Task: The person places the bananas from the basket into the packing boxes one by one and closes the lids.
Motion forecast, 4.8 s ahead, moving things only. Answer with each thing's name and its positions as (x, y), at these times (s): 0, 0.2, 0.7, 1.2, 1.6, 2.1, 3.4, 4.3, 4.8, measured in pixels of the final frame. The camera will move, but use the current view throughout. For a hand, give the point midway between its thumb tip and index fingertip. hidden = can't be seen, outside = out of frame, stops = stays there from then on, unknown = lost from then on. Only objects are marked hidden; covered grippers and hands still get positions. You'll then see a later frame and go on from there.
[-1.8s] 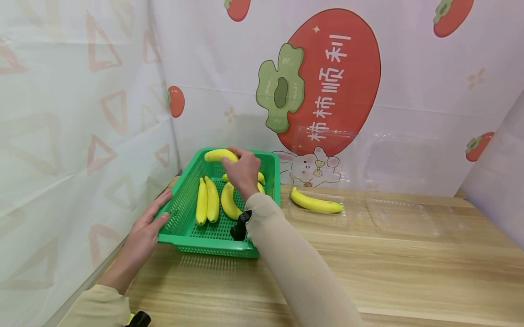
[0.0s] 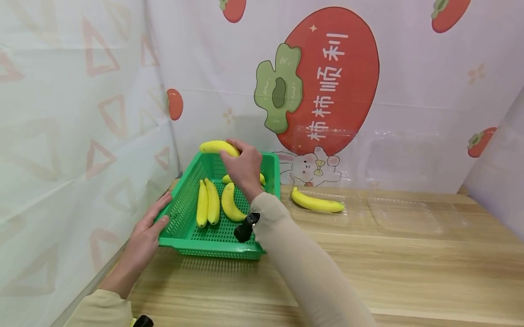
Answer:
yellow banana: (220, 146) (224, 144) (233, 140) (242, 140) (253, 139) (262, 139) (305, 161) (323, 168) (326, 171)
right hand: (223, 144) (226, 142) (237, 139) (246, 138) (259, 136) (270, 138) (314, 162) (332, 169) (337, 171)

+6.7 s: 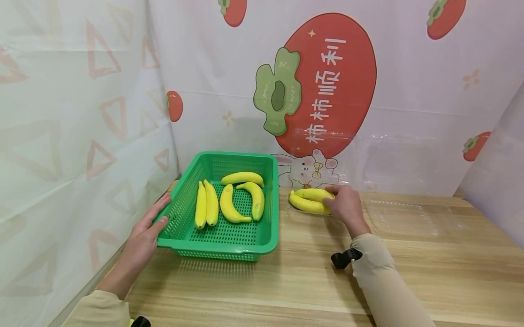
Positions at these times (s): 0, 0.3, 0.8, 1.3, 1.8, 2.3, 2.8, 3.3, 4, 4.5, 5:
right hand: (326, 194) (328, 194) (329, 193) (330, 190) (329, 187) (329, 186) (329, 184) (329, 185) (324, 182) (320, 177) (311, 166)

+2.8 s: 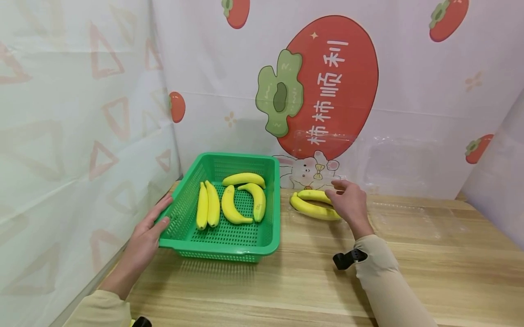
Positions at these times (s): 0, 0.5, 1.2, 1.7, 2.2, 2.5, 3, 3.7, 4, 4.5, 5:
right hand: (330, 186) (330, 186) (326, 183) (322, 178) (313, 167) (304, 161) (290, 151) (278, 146) (272, 145) (264, 142) (253, 140)

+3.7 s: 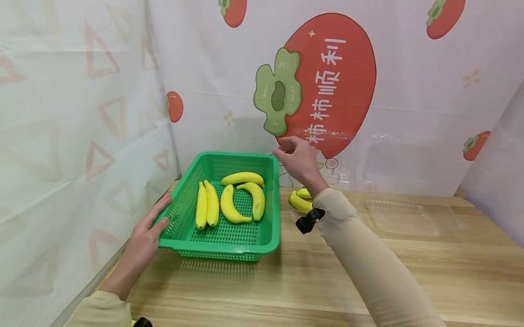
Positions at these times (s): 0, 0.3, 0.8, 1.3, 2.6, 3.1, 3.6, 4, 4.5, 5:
right hand: (277, 145) (271, 144) (263, 141) (251, 139) (218, 159) (219, 168) (214, 179) (212, 187) (210, 192) (211, 195)

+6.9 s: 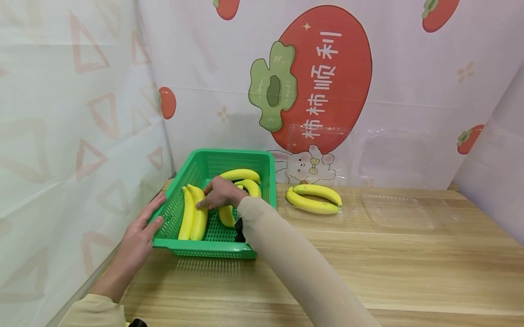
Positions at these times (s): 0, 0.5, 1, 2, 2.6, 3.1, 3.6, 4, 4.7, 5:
pair of yellow bananas: (194, 213) (195, 209) (202, 185) (215, 165) (216, 165) (217, 163) (219, 160) (221, 157) (228, 151) (235, 150)
right hand: (198, 201) (195, 197) (203, 172) (211, 150) (214, 150) (216, 148) (218, 146) (220, 142) (226, 136) (233, 134)

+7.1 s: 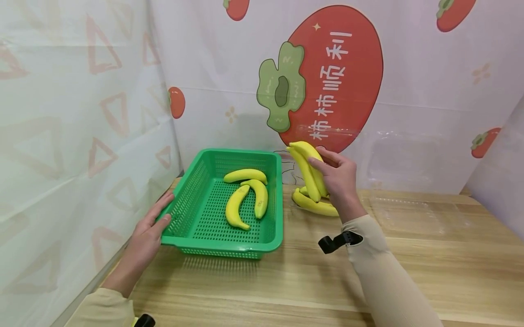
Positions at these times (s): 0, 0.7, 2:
pair of yellow bananas: (311, 167) (322, 174) (332, 181)
right hand: (314, 151) (324, 157) (331, 165)

